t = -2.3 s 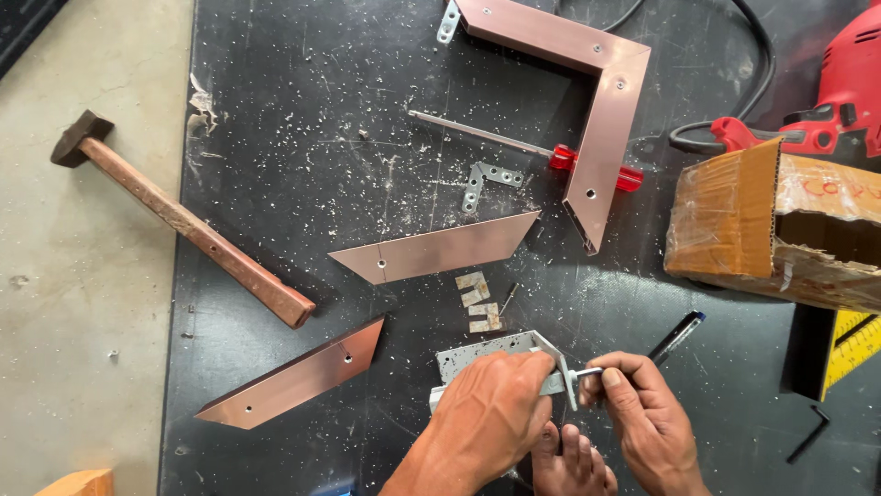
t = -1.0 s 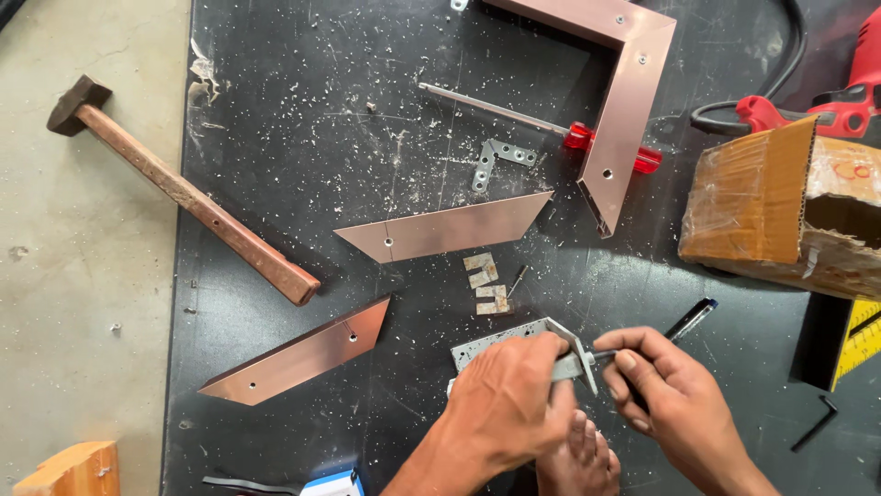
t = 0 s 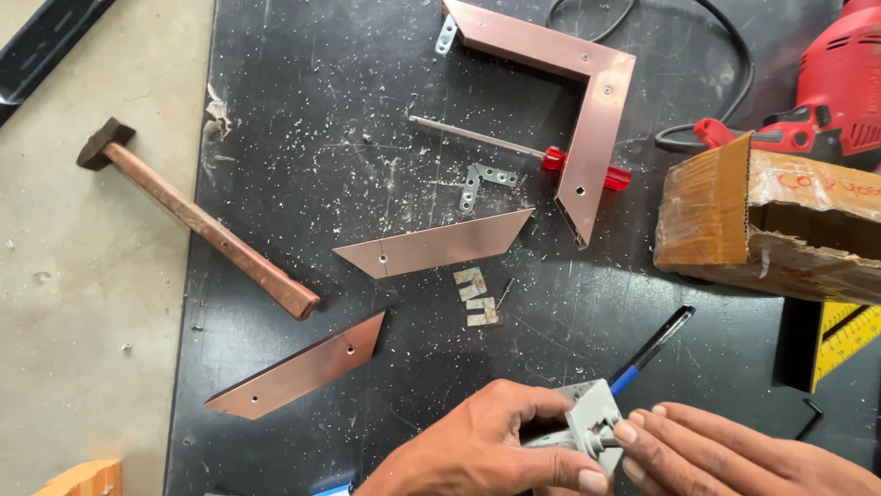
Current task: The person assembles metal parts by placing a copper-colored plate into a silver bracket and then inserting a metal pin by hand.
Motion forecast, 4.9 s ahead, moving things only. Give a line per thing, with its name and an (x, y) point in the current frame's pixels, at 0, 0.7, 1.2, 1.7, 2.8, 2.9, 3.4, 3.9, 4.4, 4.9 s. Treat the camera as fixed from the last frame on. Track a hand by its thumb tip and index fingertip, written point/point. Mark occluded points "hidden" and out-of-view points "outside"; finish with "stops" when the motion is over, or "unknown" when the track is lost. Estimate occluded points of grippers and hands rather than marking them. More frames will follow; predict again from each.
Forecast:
silver metal bracket jig: (581, 424) (595, 438) (571, 468) (592, 463) (564, 404) (578, 413) (575, 436) (573, 414) (505, 355) (488, 341)
long dark hex key: (611, 442) hidden hidden (584, 451) (582, 370) (581, 379) (598, 406) (615, 330) (573, 348) (570, 346)
left hand: (590, 474)/(591, 451) (606, 481)/(611, 457) (576, 477)/outside (598, 481)/(601, 495) (512, 362)/(565, 439) (511, 384)/(565, 424) (539, 373)/(594, 418) (565, 354)/(584, 375) (574, 367)/(562, 353) (577, 369)/(536, 330)
right hand: (674, 478)/(635, 434) outside/(652, 463) outside (645, 459)/(643, 480) (621, 425)/(587, 403) (608, 415)/(592, 412) (594, 435)/(584, 428) (633, 352)/(598, 302) (588, 322)/(555, 291) (572, 329)/(549, 294)

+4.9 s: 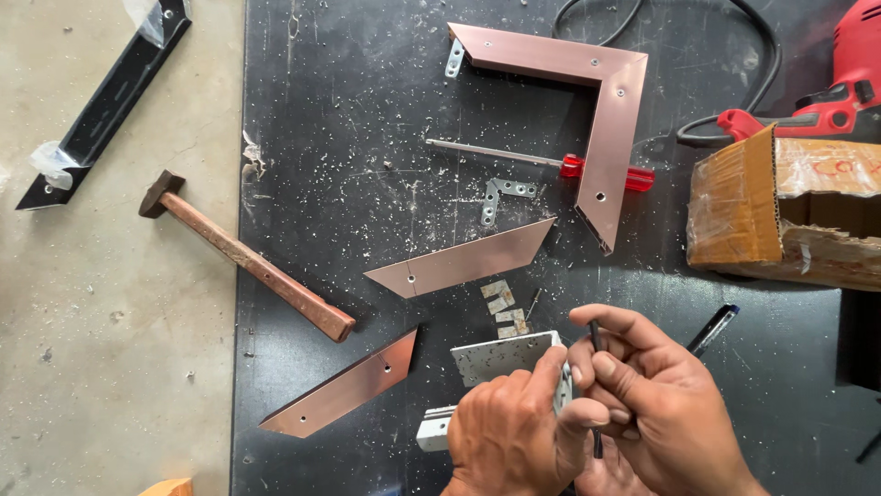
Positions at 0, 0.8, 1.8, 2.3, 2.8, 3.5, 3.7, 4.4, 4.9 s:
silver metal bracket jig: (509, 369) (512, 364) (549, 393) (553, 388) (550, 382) (555, 379) (552, 380) (555, 380) (568, 415)
long dark hex key: (597, 372) (600, 439) (584, 430) (592, 411) (580, 401) (603, 434) (594, 443) (570, 442) (602, 422)
left hand: (599, 401)/(562, 355) (587, 343)/(572, 353) (513, 324)/(555, 358) (509, 328)/(549, 353) (513, 329)/(543, 350) (518, 330)/(544, 344) (516, 327)/(547, 344) (520, 320)/(553, 350) (528, 322)/(574, 377)
right hand: (599, 354)/(572, 318) (625, 321)/(596, 346) (584, 438)/(585, 397) (597, 437)/(581, 409) (588, 416)/(575, 387) (598, 413)/(559, 375) (594, 442)/(558, 379) (590, 428)/(566, 386) (631, 390)/(605, 381)

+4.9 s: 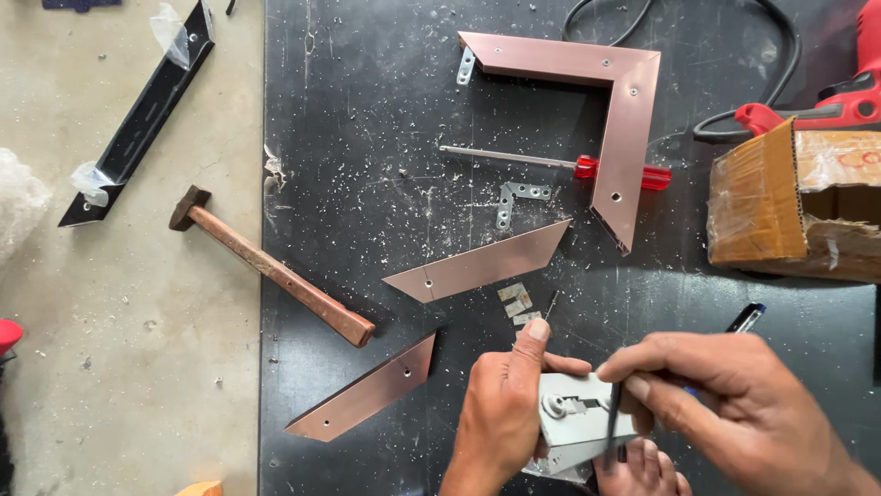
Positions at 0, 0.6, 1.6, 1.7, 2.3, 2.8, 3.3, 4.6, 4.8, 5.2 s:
silver metal bracket jig: (578, 413) (593, 433) (577, 440) (573, 444) hidden hidden (620, 468) (580, 429) (577, 409) (605, 430)
long dark hex key: (613, 420) (711, 379) (584, 462) (582, 460) hidden hidden (647, 458) (646, 405) (644, 396) (647, 420)
left hand: (535, 321)/(584, 376) (546, 357)/(596, 393) (573, 358)/(606, 400) (574, 357)/(604, 407) (629, 419)/(636, 429) (667, 461)/(656, 475) (591, 377)/(618, 433) (561, 465)/(559, 447) (576, 451)/(574, 430) (604, 466)/(591, 444)
right hand: (642, 388)/(614, 379) (720, 385)/(709, 366) (616, 473)/(600, 457) (621, 481)/(608, 464) (664, 495)/(649, 468) outside (645, 454)/(652, 445) (664, 398)/(639, 398) (653, 399)/(636, 401) (657, 425)/(639, 429)

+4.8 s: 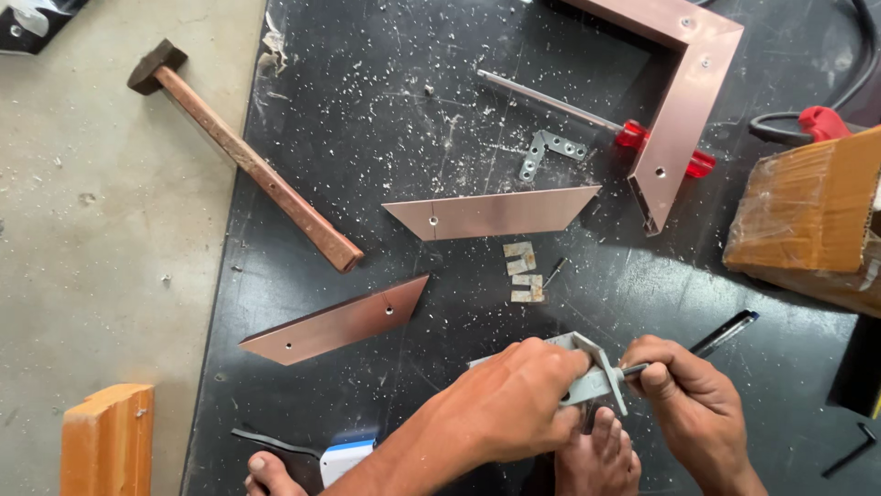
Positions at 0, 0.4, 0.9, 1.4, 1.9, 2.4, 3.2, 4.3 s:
silver metal bracket jig: (581, 372) (593, 395) (550, 391) (544, 388) (542, 388) (548, 385) (559, 381) (560, 383)
long dark hex key: (636, 369) (632, 392) (629, 414) (634, 421) (632, 421) (632, 418) (647, 416) (635, 418)
left hand: (574, 413)/(572, 392) (589, 429)/(573, 406) (592, 439)/(569, 413) (603, 438)/(572, 406) (605, 446)/(575, 406) (610, 447)/(572, 409) (644, 437)/(592, 410) (646, 444)/(591, 411)
right hand: (647, 373)/(624, 373) (645, 398)/(620, 398) (636, 412)/(620, 420) (643, 414)/(634, 437) (645, 414)/(638, 436) (649, 417)/(632, 422) (664, 419)/(649, 418) (645, 422)/(636, 416)

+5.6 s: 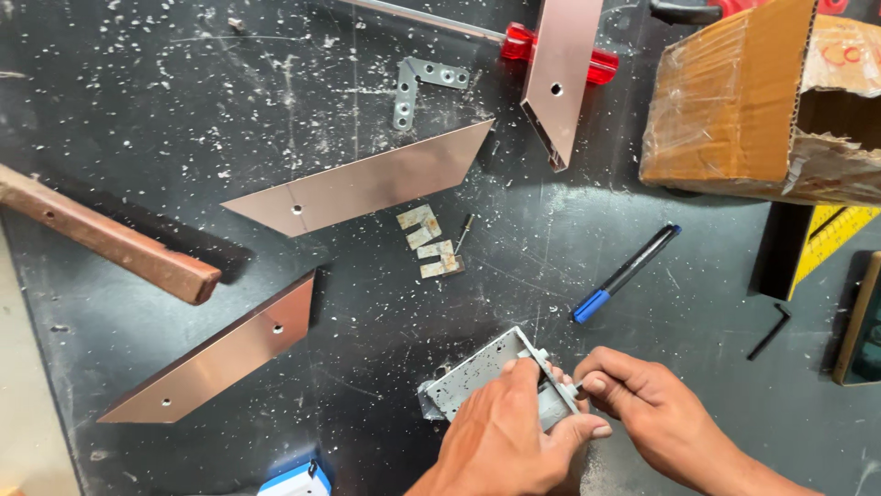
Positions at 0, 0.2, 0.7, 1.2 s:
left hand: (602, 431)/(547, 384) (572, 453)/(528, 391) (536, 442)/(510, 393) (532, 442)/(506, 387)

